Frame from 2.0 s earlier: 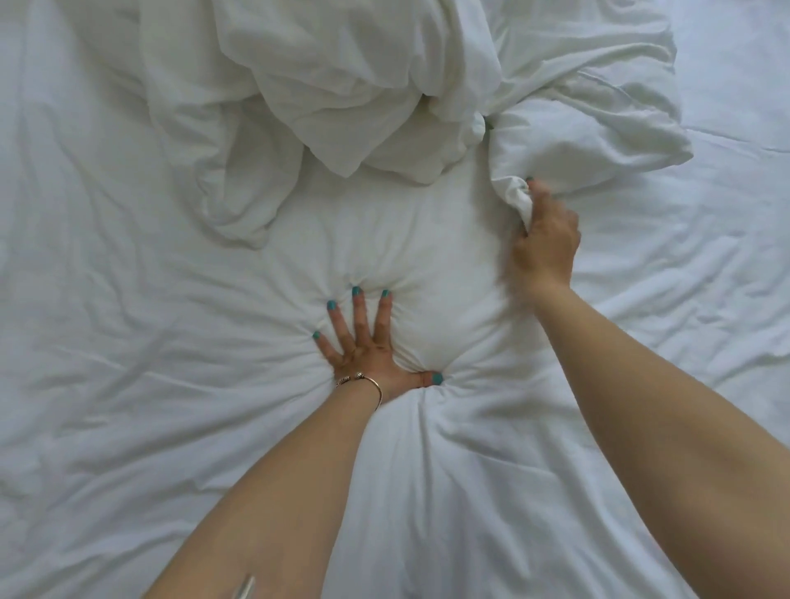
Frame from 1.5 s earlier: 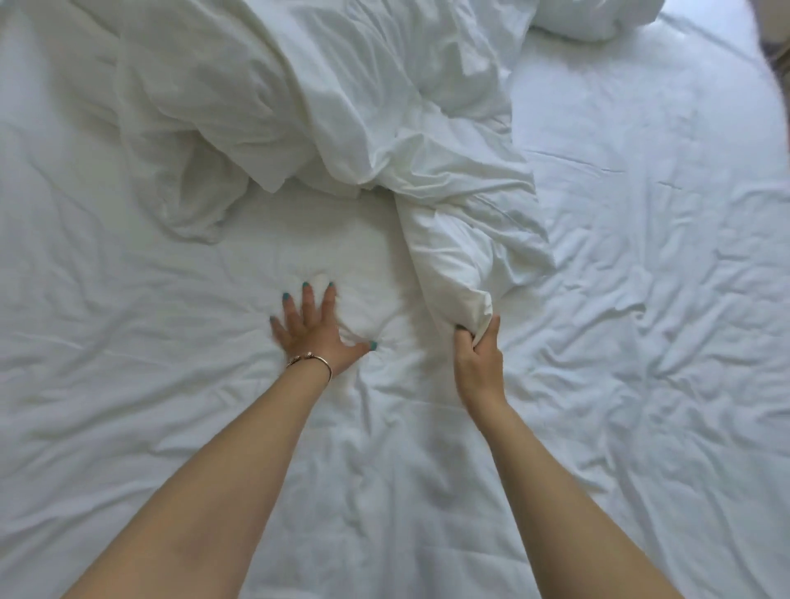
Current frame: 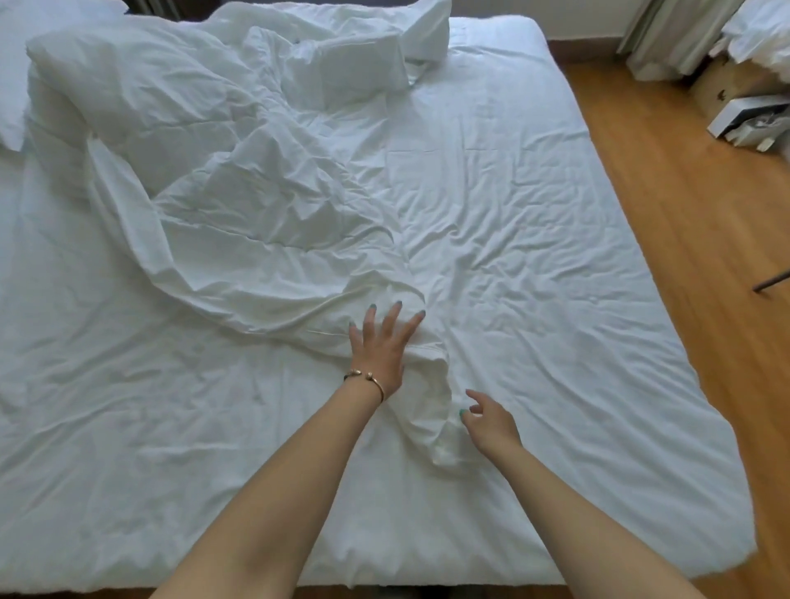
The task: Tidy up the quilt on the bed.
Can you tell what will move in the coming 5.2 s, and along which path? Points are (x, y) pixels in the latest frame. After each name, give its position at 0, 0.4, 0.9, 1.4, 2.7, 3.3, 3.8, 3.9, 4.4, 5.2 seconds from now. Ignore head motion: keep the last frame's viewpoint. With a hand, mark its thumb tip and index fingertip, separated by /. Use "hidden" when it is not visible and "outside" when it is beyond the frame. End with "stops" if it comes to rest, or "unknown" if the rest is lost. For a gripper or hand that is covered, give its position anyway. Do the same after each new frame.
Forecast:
white quilt: (241, 167) (254, 208) (251, 187) (385, 236) (408, 277) (227, 154) (227, 154) (227, 154) (217, 156) (63, 198)
left hand: (402, 360)/(416, 309) (372, 330)/(380, 330) (390, 339)/(377, 341) (570, 474)/(529, 420) (508, 579)/(499, 532) (209, 525)/(220, 498) (100, 349)/(107, 329) (103, 308)/(108, 286) (162, 262)/(158, 229) outside/(16, 388)
right hand: (465, 410)/(467, 390) (406, 407)/(456, 360) (476, 358)/(488, 303) (714, 420)/(687, 377) (560, 578)/(549, 538) (264, 512)/(280, 478) (157, 325)/(175, 307) (144, 297)/(157, 275) (157, 288)/(164, 269) (76, 365)/(57, 297)

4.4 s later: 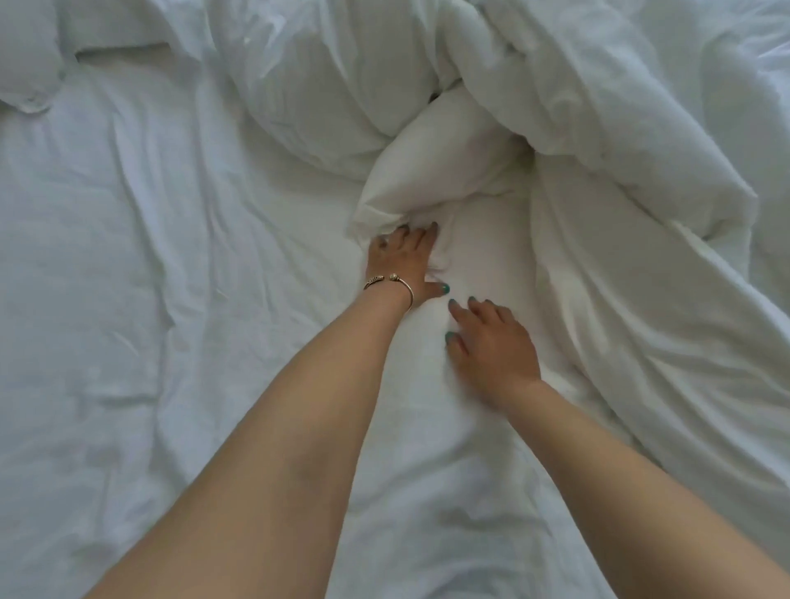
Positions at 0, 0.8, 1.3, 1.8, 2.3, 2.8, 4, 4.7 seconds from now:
white quilt: (592, 111) outside outside (640, 267) outside outside (399, 190) (269, 304)
left hand: (443, 282)/(436, 225) outside outside (287, 576)/(276, 462) outside outside outside (42, 493)/(34, 466)
right hand: (453, 332)/(452, 297) (509, 578)/(538, 448) outside (400, 533)/(417, 425) outside outside (354, 297)/(315, 225) (40, 376)/(19, 310)

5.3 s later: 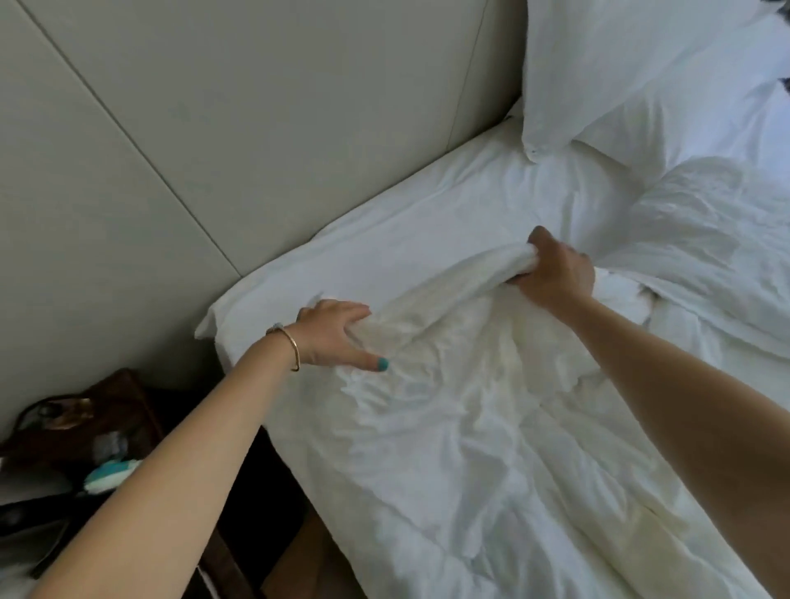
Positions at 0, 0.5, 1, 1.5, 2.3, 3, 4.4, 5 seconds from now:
white quilt: (605, 408) (486, 349) (450, 356) (474, 348) (509, 351) (663, 535) outside outside
left hand: (387, 364)/(368, 324) (244, 305)/(193, 297) (247, 352)/(240, 346) (266, 341)/(246, 318) (359, 386)/(335, 357) outside outside outside
right hand: (512, 271)/(533, 253) (408, 222)/(418, 184) (369, 268)/(372, 256) (454, 222)/(451, 214) (379, 365)/(380, 337) outside outside outside

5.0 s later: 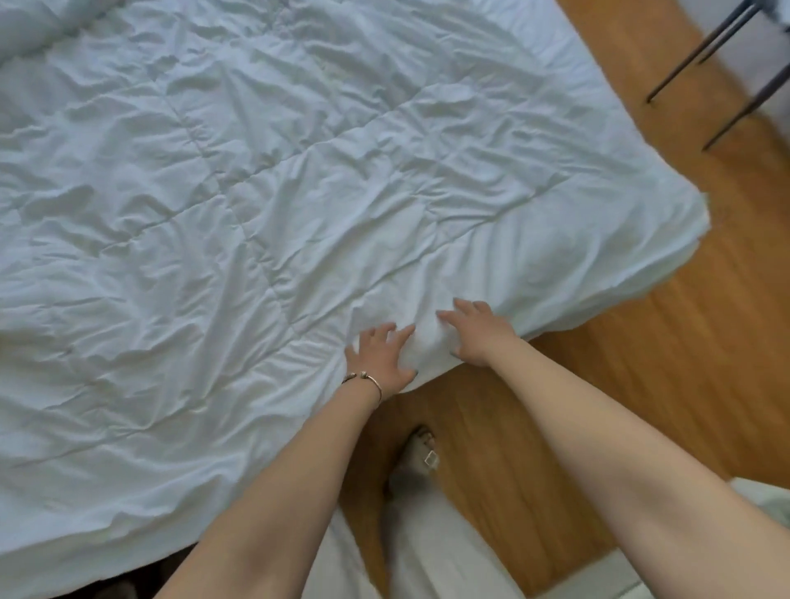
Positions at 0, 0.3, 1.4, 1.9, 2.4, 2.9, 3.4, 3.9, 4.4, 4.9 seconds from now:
white quilt: (235, 210) (350, 174) (511, 137) (415, 166) (163, 200) (163, 200) (163, 200) outside outside outside
left hand: (415, 368)/(411, 324) (506, 323)/(502, 280) (641, 250)/(637, 246) (575, 282)/(552, 269) (355, 418)/(318, 393) outside outside outside outside outside
right hand: (457, 345)/(440, 308) (556, 303)/(531, 267) (699, 220)/(663, 216) (628, 262)/(596, 250) (427, 331)/(398, 322) (72, 418)/(59, 402) outside outside outside outside

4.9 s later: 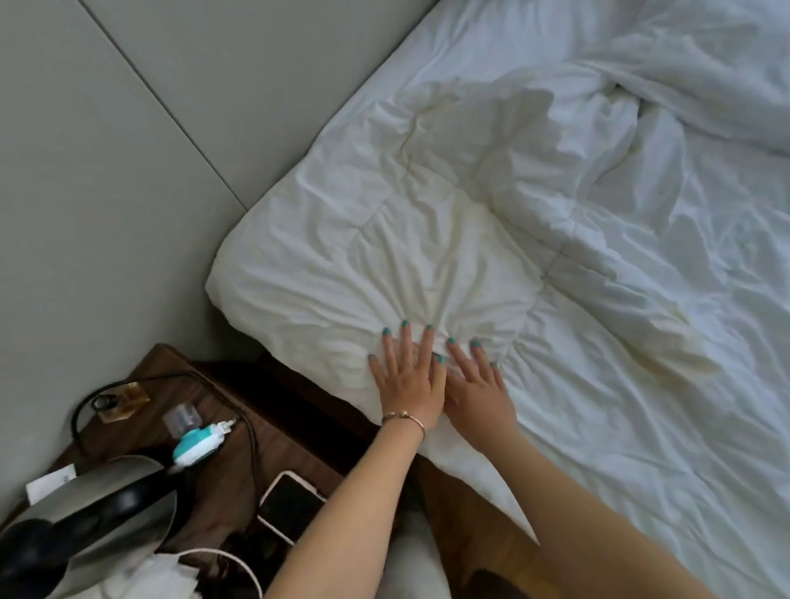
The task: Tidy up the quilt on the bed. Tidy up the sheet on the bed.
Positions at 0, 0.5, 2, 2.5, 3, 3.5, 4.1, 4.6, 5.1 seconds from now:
white quilt: (605, 284) (619, 296) (619, 296) (619, 296) (619, 296) (619, 296) (619, 296) (619, 296) outside
left hand: (440, 361)/(429, 327) outside/(570, 551) outside outside outside outside outside outside outside
right hand: (437, 392)/(434, 353) outside/(670, 588) outside outside outside outside outside outside outside

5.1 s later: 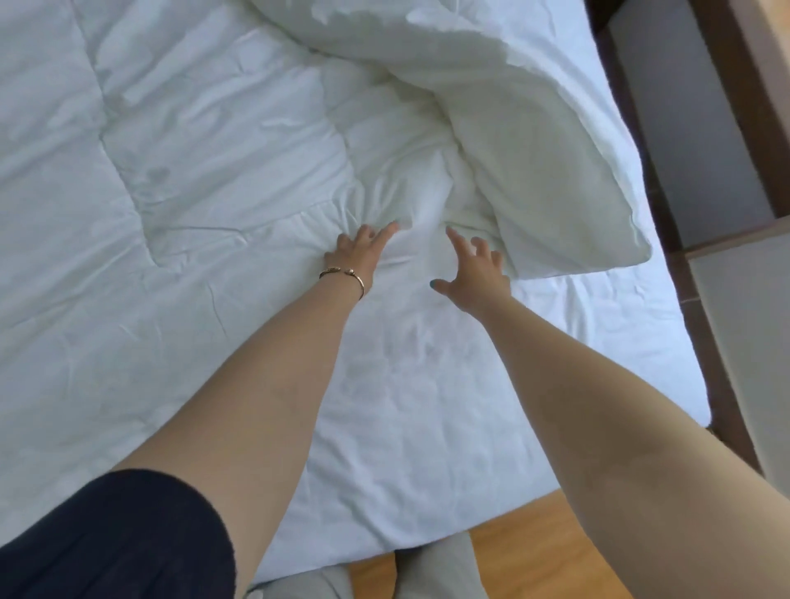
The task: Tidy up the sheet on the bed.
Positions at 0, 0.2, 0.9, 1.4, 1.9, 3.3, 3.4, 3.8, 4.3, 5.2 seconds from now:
white quilt: (210, 148) (159, 152) (147, 194) (208, 192) (401, 266) (67, 289) (60, 289) outside outside outside
left hand: (351, 274)/(393, 222) (355, 279)/(386, 237) (405, 353)/(388, 316) (440, 328)/(470, 283) (573, 466)/(605, 420) (37, 520)/outside (15, 496)/outside outside outside outside
right hand: (435, 282)/(452, 227) (454, 270)/(462, 197) (495, 300)/(498, 223) (562, 277)/(534, 233) (749, 399)/(737, 322) (164, 549)/(111, 478) (175, 514)/(113, 458) outside/(98, 598) outside outside

